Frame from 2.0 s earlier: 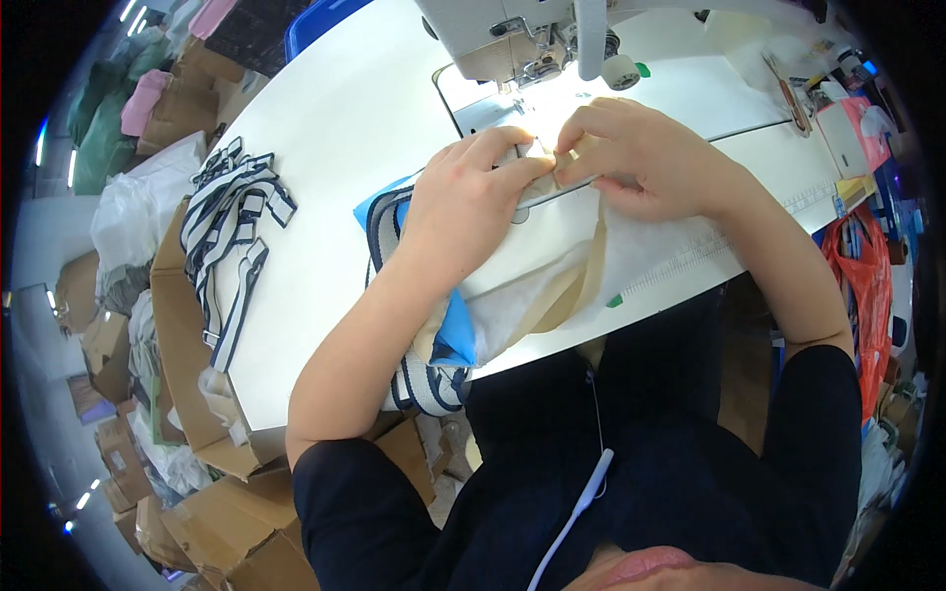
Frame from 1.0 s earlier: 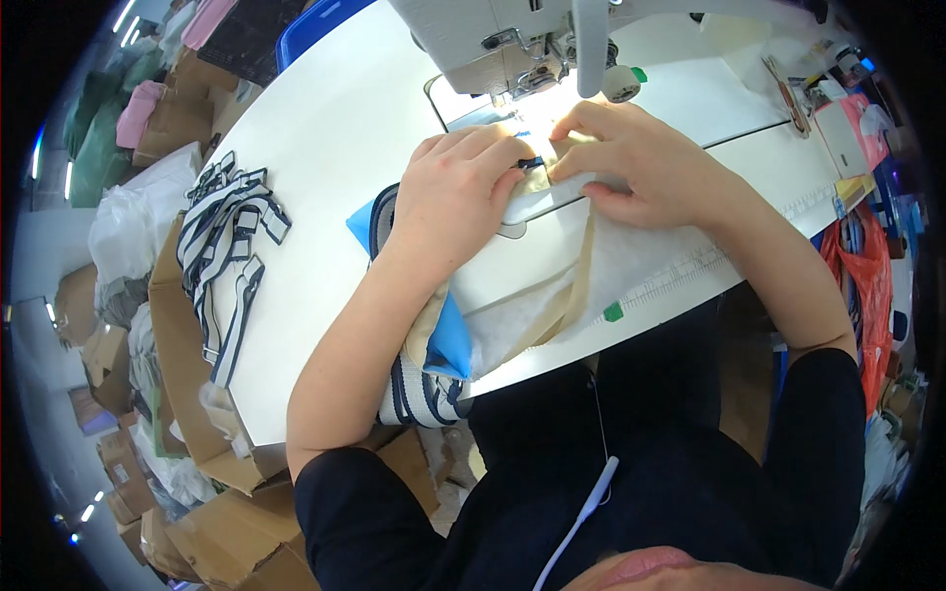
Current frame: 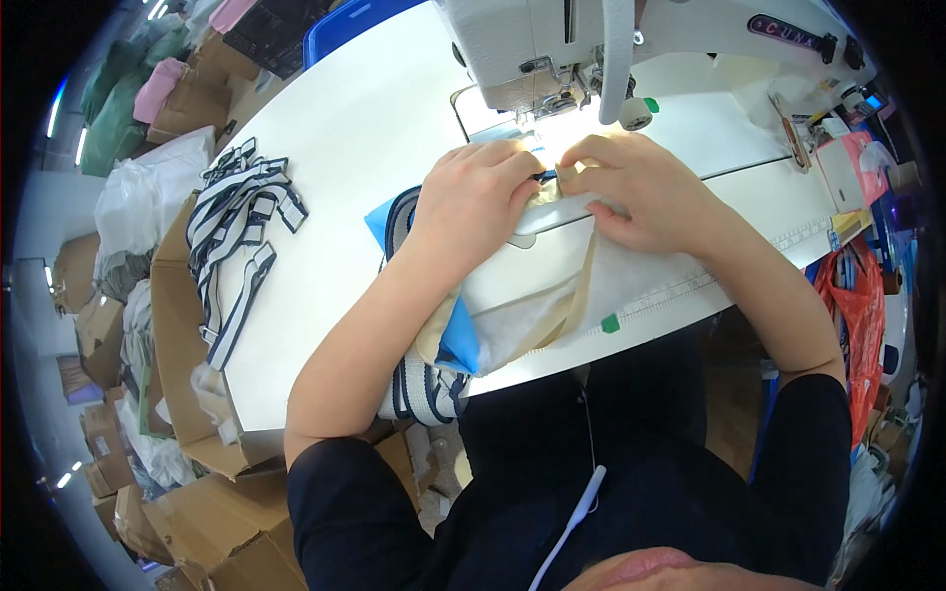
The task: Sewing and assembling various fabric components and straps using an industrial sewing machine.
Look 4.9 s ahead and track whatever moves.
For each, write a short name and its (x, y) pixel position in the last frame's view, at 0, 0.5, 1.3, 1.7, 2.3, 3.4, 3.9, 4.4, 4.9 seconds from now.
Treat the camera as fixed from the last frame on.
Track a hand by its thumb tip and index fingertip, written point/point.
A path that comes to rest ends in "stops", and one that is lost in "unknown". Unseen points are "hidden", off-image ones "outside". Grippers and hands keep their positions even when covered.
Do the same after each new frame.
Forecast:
beige zippered bag piece with blue lining and striped strap: (514, 319) (509, 320) (507, 317) (506, 310) (503, 305) (492, 301) (509, 332) stops
left hand: (531, 187)/(529, 174) (531, 184)/(528, 168) (528, 172)/(521, 157) (522, 158)/(517, 144) (518, 145)/(513, 133) (501, 145)/(499, 130) (531, 203)/(546, 177) (526, 190)/(540, 173) (522, 183)/(535, 163)
right hand: (601, 205)/(575, 194) (598, 201)/(575, 190) (595, 191)/(573, 180) (593, 183)/(565, 172) (592, 166)/(564, 154) (596, 162)/(568, 158) (587, 212)/(591, 188) (588, 208)/(585, 179) (583, 197)/(583, 169)

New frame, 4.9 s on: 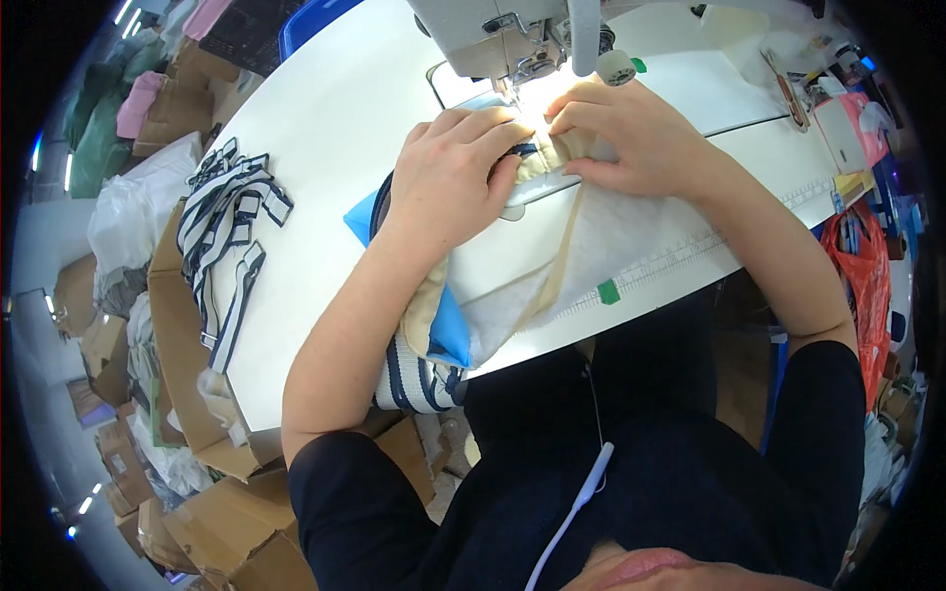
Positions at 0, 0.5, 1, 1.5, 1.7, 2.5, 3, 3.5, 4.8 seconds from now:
beige zippered bag piece with blue lining and striped strap: (500, 304) (504, 306) (500, 299) (499, 294) (504, 290) (495, 270) (476, 273) (482, 246) (515, 151)
left hand: (506, 155)/(518, 134) (511, 162)/(522, 142) (504, 145)/(509, 132) (499, 133)/(499, 122) (498, 125)/(496, 114) (484, 100)/(480, 92) (475, 361)/(390, 265) (155, 221)/(169, 180) (473, 183)/(486, 152)
right hand: (572, 166)/(569, 136) (576, 166)/(569, 150) (575, 146)/(569, 139) (570, 138)/(555, 131) (575, 144)/(556, 138) (582, 114)/(544, 102) (576, 268)/(553, 248) (600, 188)/(578, 184) (637, 96)/(639, 93)

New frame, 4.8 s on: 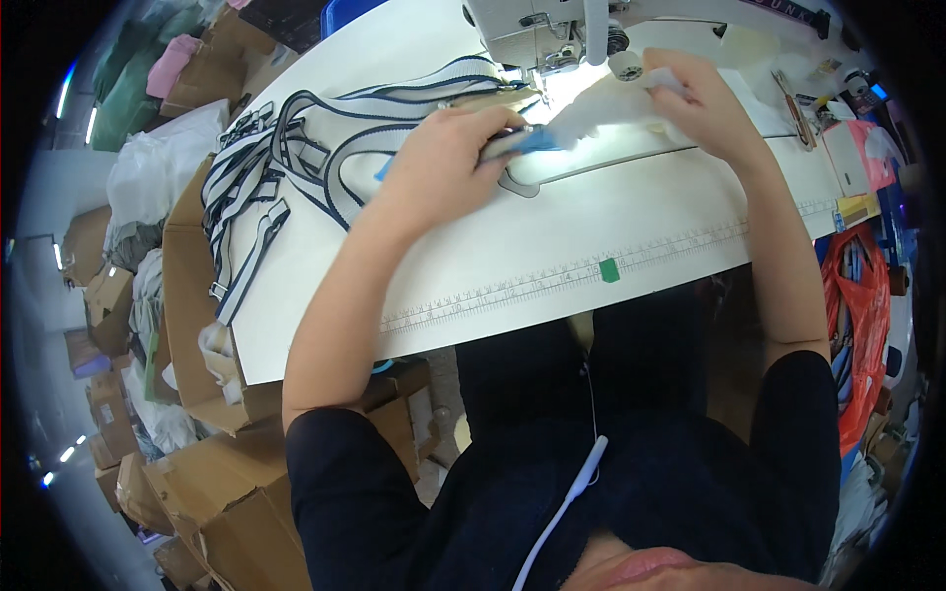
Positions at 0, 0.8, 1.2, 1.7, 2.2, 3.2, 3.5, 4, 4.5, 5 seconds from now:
left hand: (498, 160)/(513, 134) (543, 174)/(538, 114) (527, 170)/(516, 140) (512, 171)/(507, 148) (486, 149)/(507, 134) (543, 161)/(568, 139) (543, 157)/(563, 137) (531, 140)/(555, 123) (535, 142)/(550, 126) (536, 133)/(535, 125)
right hand: (655, 99)/(658, 97) (584, 134)/(585, 131) (591, 115)/(594, 124) (584, 172)/(582, 132) (594, 129)/(579, 134) (624, 166)/(606, 169) (626, 165)/(601, 163) (626, 151)/(595, 152) (615, 154)/(593, 150) (608, 156)/(587, 149)

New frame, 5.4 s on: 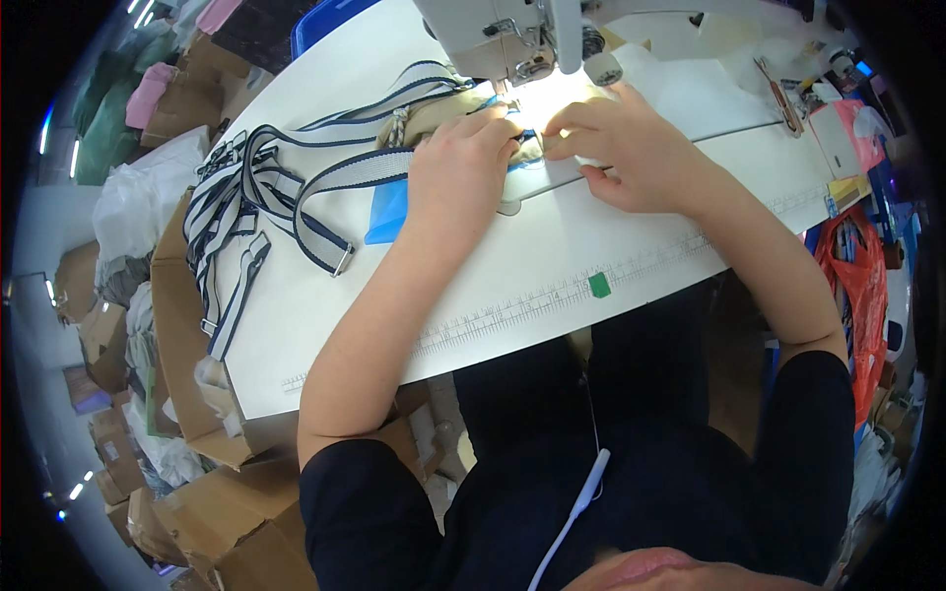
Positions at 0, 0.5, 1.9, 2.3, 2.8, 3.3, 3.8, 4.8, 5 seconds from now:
beige zippered bag piece with blue lining and striped strap: (520, 130) (512, 120) (504, 119) (520, 141) (529, 137) (527, 133) (525, 136) (526, 129) (512, 123)
left hand: (510, 146)/(508, 135) (499, 123)/(496, 110) (485, 128)/(488, 114) (504, 169)/(522, 145) (510, 156)/(529, 137) (513, 160)/(527, 140) (509, 157)/(524, 139) (508, 142)/(516, 138) (500, 134)/(505, 129)
right hand: (592, 165)/(566, 158) (584, 143)/(551, 134) (572, 138)/(542, 122) (566, 184)/(563, 159) (569, 172)/(575, 143) (570, 178)/(572, 147) (566, 173)/(568, 143) (567, 165)/(556, 143) (557, 161)/(548, 137)

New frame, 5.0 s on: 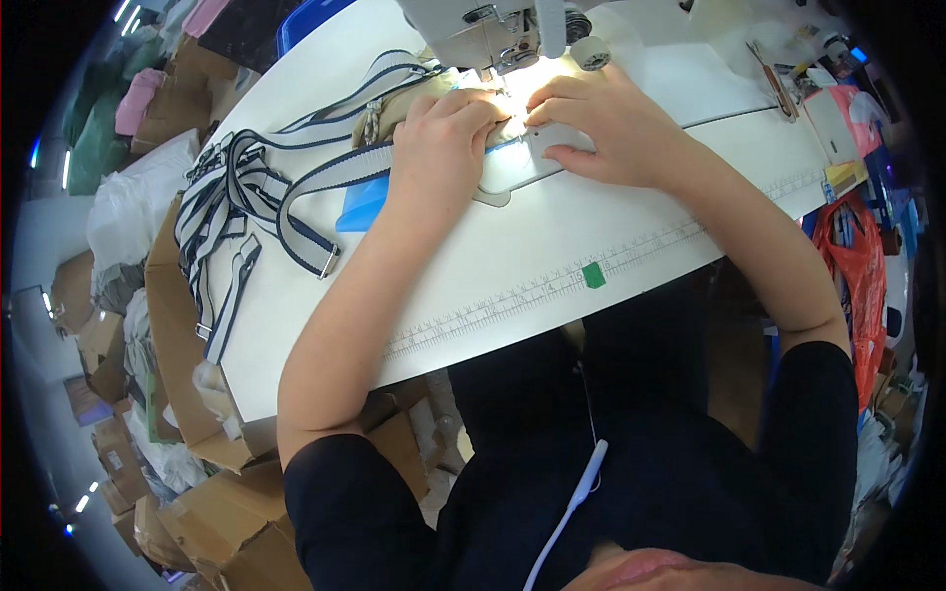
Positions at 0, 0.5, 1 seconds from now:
left hand: (493, 123)/(498, 118) (491, 106)/(496, 101) (483, 96)/(491, 87)
right hand: (553, 149)/(543, 126) (558, 139)/(541, 117) (560, 129)/(540, 99)

